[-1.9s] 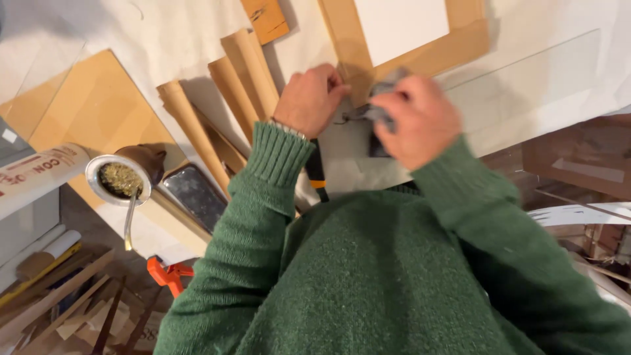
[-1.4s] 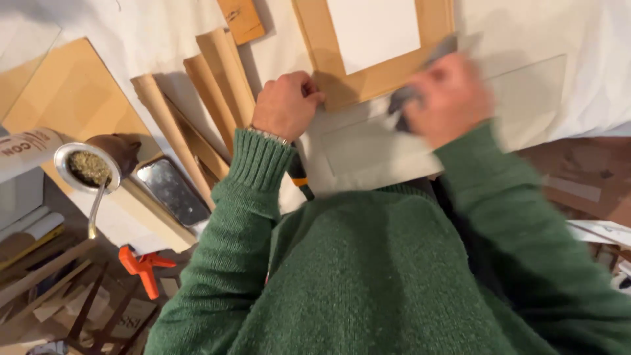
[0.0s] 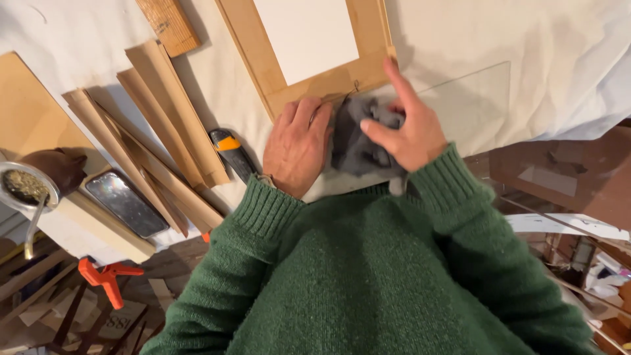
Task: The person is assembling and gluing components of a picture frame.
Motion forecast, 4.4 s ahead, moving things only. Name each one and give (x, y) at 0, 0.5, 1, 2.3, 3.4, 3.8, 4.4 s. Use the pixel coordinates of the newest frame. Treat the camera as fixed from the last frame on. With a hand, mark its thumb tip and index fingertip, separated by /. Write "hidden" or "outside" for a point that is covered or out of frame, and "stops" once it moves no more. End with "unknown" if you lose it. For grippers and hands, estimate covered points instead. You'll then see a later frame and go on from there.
gray cloth rag: (363, 138) (460, 89) outside stops
wooden picture frame with white backing: (308, 41) (308, 41) (308, 41) (308, 41) (346, 207) (393, 230) (451, 118)
left hand: (327, 131)/(328, 104) (328, 136)/(330, 107) (325, 135)/(325, 101) (228, 22)/outside (320, 174)/(318, 126) (415, 186)/(383, 134) (397, 229)/(375, 175)
right hand: (367, 131)/(392, 63) (461, 85)/(480, 47) (394, 83)/(426, 27) (413, 91)/(410, 90) (458, 294)/(454, 259) (376, 163)/(410, 128) (519, 143)/(509, 83)

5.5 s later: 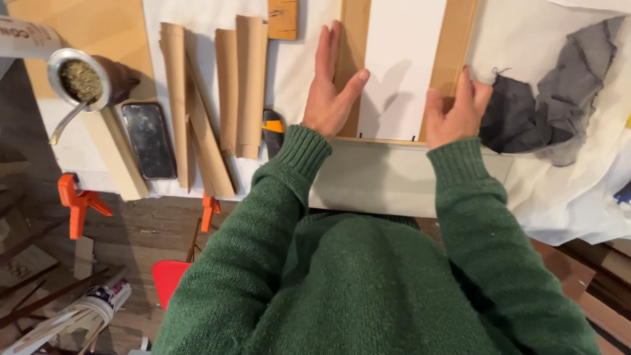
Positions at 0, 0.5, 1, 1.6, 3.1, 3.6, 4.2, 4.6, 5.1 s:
wooden picture frame with white backing: (402, 61) (416, 83) stops
brown paper tape strip: (250, 87) (250, 87) (230, 80) (232, 92) (394, 206) (398, 175) (409, 165) stops
left hand: (364, 75)/(325, 24) (234, 82)/(212, 80) (226, 71)/(218, 79) (217, 92)/(214, 88) (360, 194)/(357, 183) (361, 171)/(359, 163) (370, 168)/(368, 163) (369, 165)/(365, 160) (374, 165)/(371, 161)
right hand: (432, 95)/(468, 66) (332, 118)/(337, 104) (301, 147)/(305, 144) (239, 80)/(242, 78) (436, 213)/(438, 193) (436, 175)/(453, 172) outside outside outside

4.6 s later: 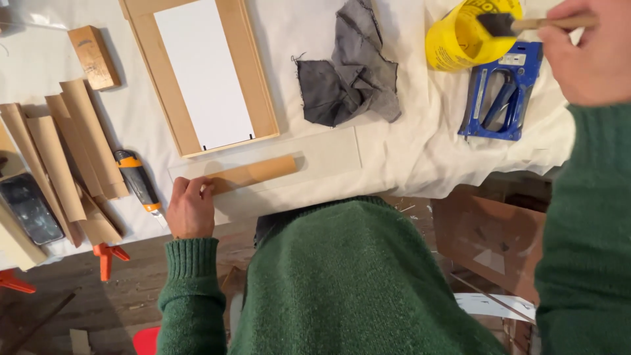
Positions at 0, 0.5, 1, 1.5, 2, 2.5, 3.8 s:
foam brush with wooden handle: (527, 24) (493, 31) (312, 149) (319, 162) (306, 158) (237, 170) (275, 201)
left hand: (210, 184)/(206, 181) (211, 184)/(210, 181) (200, 196)/(208, 190) (193, 206)/(199, 190) (189, 209)/(195, 191) (188, 206)/(192, 191) (232, 146)/(207, 137)
right hand: (543, 31)/(554, 20) (482, 40)/(491, 36) (317, 149)/(319, 150) (315, 158)/(322, 159) (300, 163)/(291, 159) (243, 177)/(231, 173) (275, 206)/(274, 201)

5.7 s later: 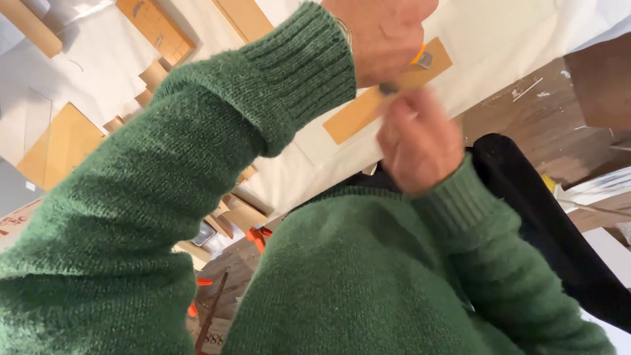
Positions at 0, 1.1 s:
foam brush with wooden handle: (394, 101) (533, 69)
black and orange utility knife: (414, 53) (378, 23)
left hand: (436, 45)/(416, 31) (346, 57)/(353, 10)
right hand: (367, 146)/(362, 135) (525, 77)/(520, 67)

